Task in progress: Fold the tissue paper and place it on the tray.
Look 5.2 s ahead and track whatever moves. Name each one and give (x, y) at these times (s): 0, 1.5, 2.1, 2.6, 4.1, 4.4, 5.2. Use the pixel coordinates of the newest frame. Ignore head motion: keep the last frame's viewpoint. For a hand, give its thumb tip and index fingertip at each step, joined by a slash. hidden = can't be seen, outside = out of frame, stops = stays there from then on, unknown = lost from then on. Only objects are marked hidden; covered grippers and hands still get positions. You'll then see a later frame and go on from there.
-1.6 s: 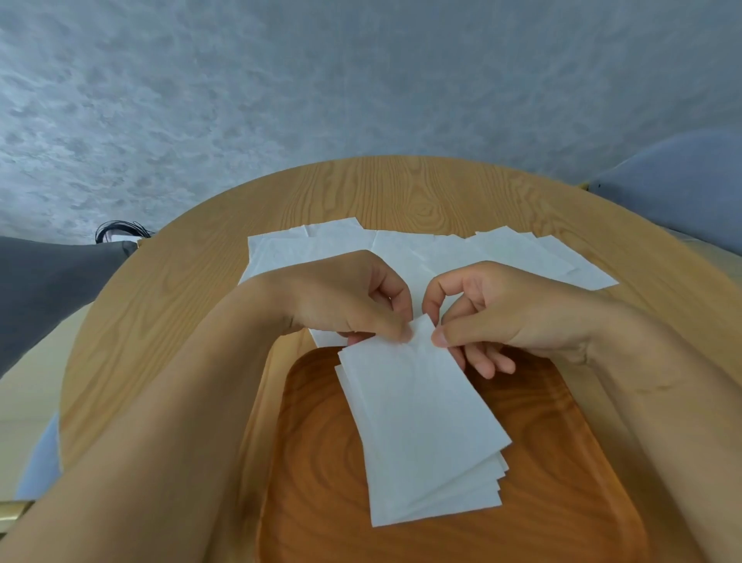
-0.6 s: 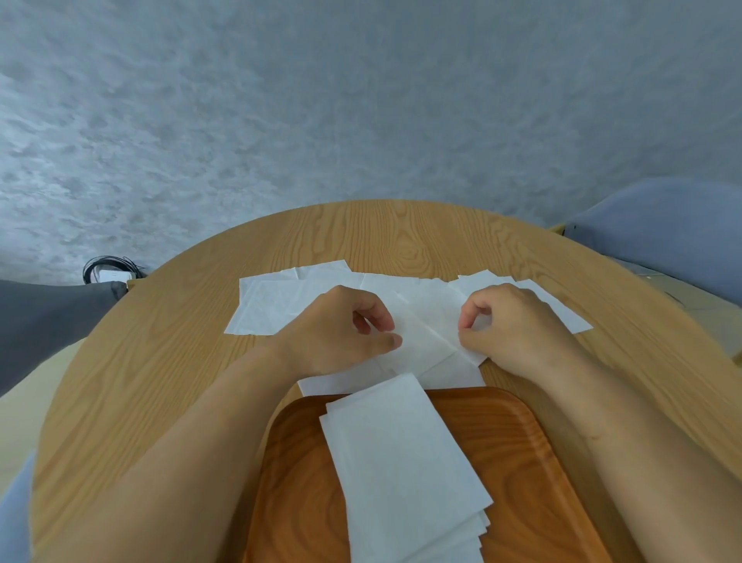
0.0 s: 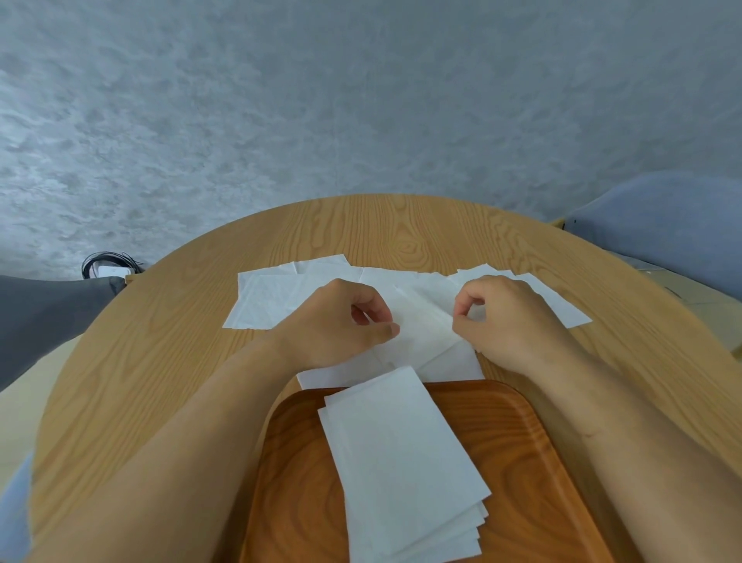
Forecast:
white tissue paper: (446, 302) (397, 414) (405, 448) stops
white tissue paper: hidden hidden (437, 295) (451, 302) (387, 286) (400, 298) (405, 321)
left hand: (394, 323)/(391, 325) (408, 349)/(400, 353) (393, 314)/(387, 319) (373, 320)/(368, 297) (378, 265)/(391, 280) (379, 258)/(398, 266) (379, 273)/(393, 281)
right hand: (458, 320)/(455, 323) (412, 348)/(416, 365) (441, 309)/(450, 309) (453, 315)/(478, 288) (389, 323)/(388, 324) (418, 290)/(422, 268) (425, 287)/(417, 283)

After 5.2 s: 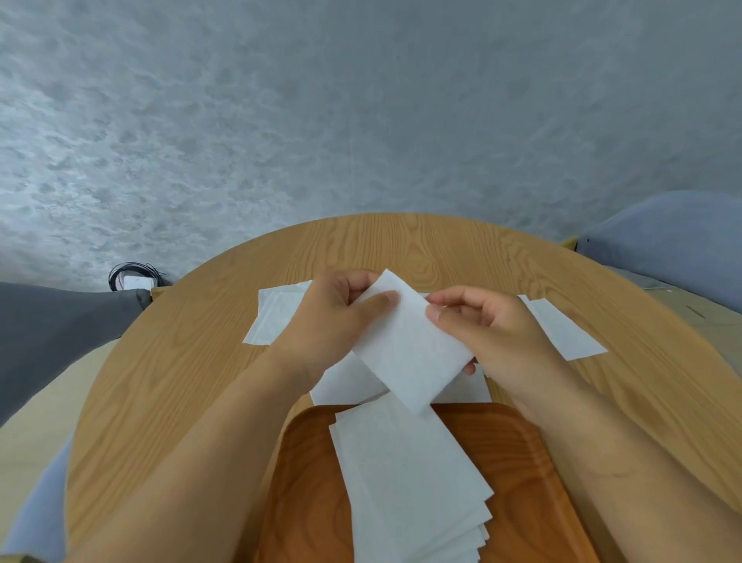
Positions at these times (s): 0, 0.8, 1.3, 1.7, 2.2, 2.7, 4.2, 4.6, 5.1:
white tissue paper: (412, 341) (407, 425) (409, 477) (417, 488) (417, 488) (417, 488) (417, 488) hidden hidden
white tissue paper: hidden hidden hidden (458, 321) (458, 327) (448, 337) (414, 394) (416, 455) (416, 457)
left hand: (388, 296)/(400, 303) (416, 354)/(412, 360) (401, 359)/(396, 372) (382, 330)/(383, 339) (378, 356)/(380, 341) (380, 347)/(372, 317) (387, 354)/(391, 348) (384, 377)/(381, 377) (369, 341)/(365, 334)
right hand: (430, 311)/(423, 306) (411, 358)/(422, 377) (420, 377)/(441, 398) (467, 336)/(490, 316) (498, 328)/(499, 340) (442, 301)/(439, 320) (421, 320)/(412, 320) (412, 368)/(405, 361) (439, 342)/(445, 328)

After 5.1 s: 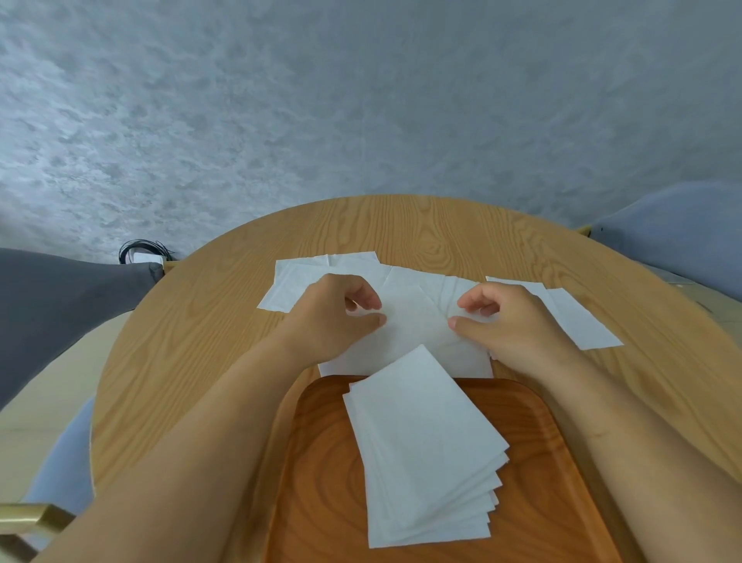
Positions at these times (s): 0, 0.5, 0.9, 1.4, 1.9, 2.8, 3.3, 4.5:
white tissue paper: (403, 323) (394, 324) (400, 305) (429, 271) (405, 286) (420, 371) (424, 424) (437, 454)
left hand: (381, 316)/(377, 309) (356, 317)/(341, 308) (370, 276)/(371, 284) (375, 275)/(384, 266) (383, 284)/(403, 269) (395, 312)/(401, 317) (397, 359)/(395, 366) (378, 322)/(376, 303)
right hand: (450, 319)/(457, 307) (433, 330)/(447, 321) (436, 294)/(452, 266) (474, 268)/(469, 261) (456, 268)/(434, 272) (438, 316)/(421, 297) (430, 352)/(422, 347) (451, 328)/(461, 304)

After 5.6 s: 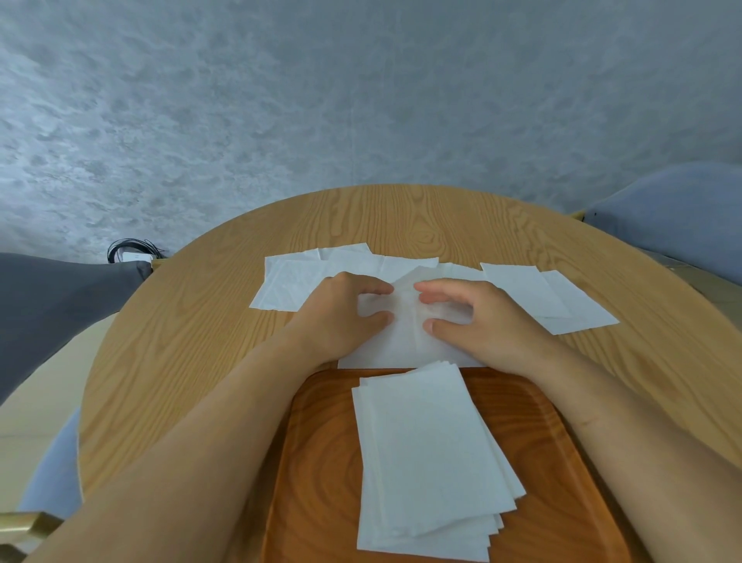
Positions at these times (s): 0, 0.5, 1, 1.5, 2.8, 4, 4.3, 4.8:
white tissue paper: (412, 304) (403, 252) (437, 288) (423, 278) (430, 415) (438, 444) stops
white tissue paper: hidden hidden hidden hidden hidden (417, 310) (415, 309) (425, 260)
left hand: (387, 310)/(392, 284) (366, 258)/(369, 222) (397, 276)/(396, 257) (374, 249)/(381, 254) (400, 362)/(406, 367) (382, 322)/(377, 297) (384, 317)/(378, 295) (370, 249)/(378, 274)
right hand: (425, 322)/(414, 283) (432, 294)/(430, 274) (458, 268)/(463, 229) (469, 250)/(467, 252) (445, 349)/(445, 349) (450, 320)/(458, 291) (456, 301)/(451, 301) (469, 251)/(463, 247)

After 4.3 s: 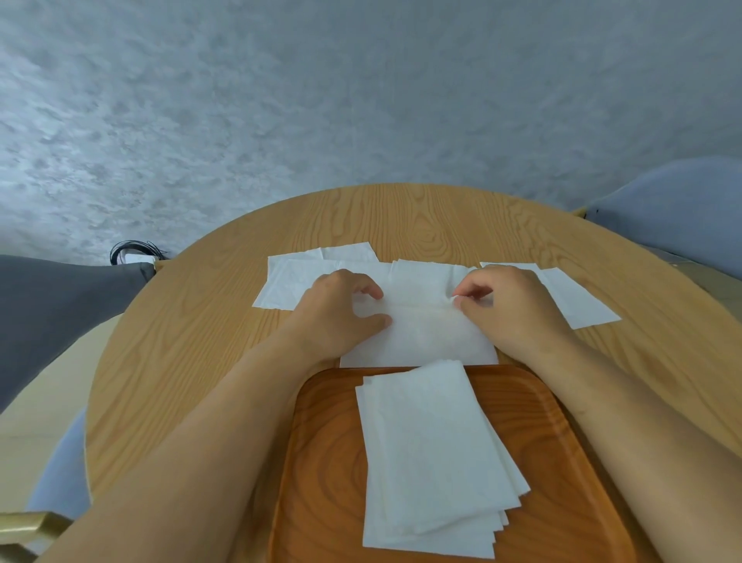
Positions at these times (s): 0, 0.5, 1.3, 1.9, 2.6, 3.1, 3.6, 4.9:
white tissue paper: (417, 308) (428, 258) (451, 285) (435, 288) (431, 287) (420, 289) (406, 271) (440, 439)
left hand: (387, 316)/(381, 294) (373, 248)/(380, 273) (428, 294)/(422, 280) (390, 270)/(398, 279) (393, 272)/(398, 280) (383, 258)/(394, 264) (366, 252)/(372, 260) (397, 317)/(391, 312)
right hand: (459, 299)/(454, 299) (472, 249)/(465, 246) (469, 255)/(461, 253) (485, 241)/(467, 260) (466, 256)/(459, 246) (477, 248)/(463, 256) (464, 269)/(469, 289) (458, 307)/(465, 295)

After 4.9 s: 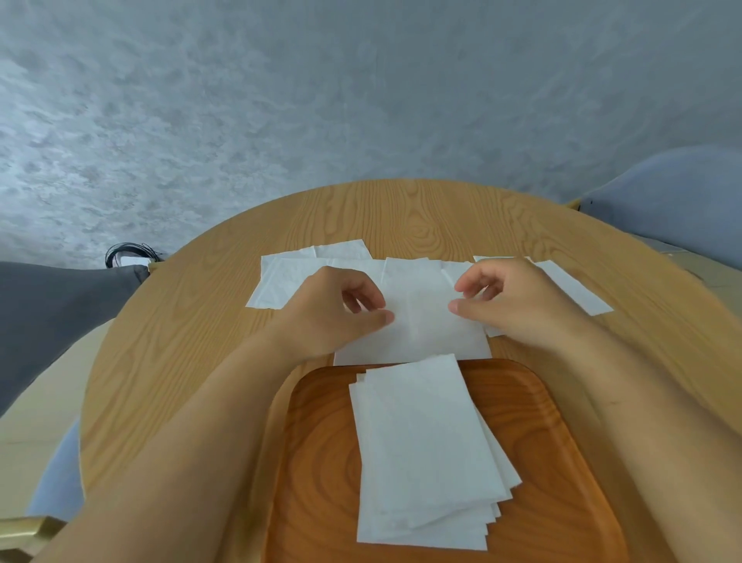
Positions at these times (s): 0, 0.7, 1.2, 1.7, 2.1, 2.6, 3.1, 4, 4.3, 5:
white tissue paper: (413, 327) (415, 324) (431, 274) (382, 270) (395, 269) (414, 297) (430, 375) (428, 421) stops
left hand: (389, 314)/(383, 309) (368, 314)/(366, 297) (375, 271)/(382, 267) (364, 269)/(376, 256) (372, 275)/(395, 256) (376, 279)/(383, 275) (407, 332)/(403, 343) (406, 316)/(403, 324) (403, 310)/(401, 311) (400, 319)/(403, 315)
right hand: (450, 303)/(456, 290) (443, 310)/(450, 305) (471, 241)/(473, 239) (448, 246)/(417, 264) (442, 264)/(422, 263) (445, 262)/(437, 246) (438, 316)/(422, 304) (478, 285)/(490, 269) (466, 309)/(486, 281) (483, 292)/(496, 277)

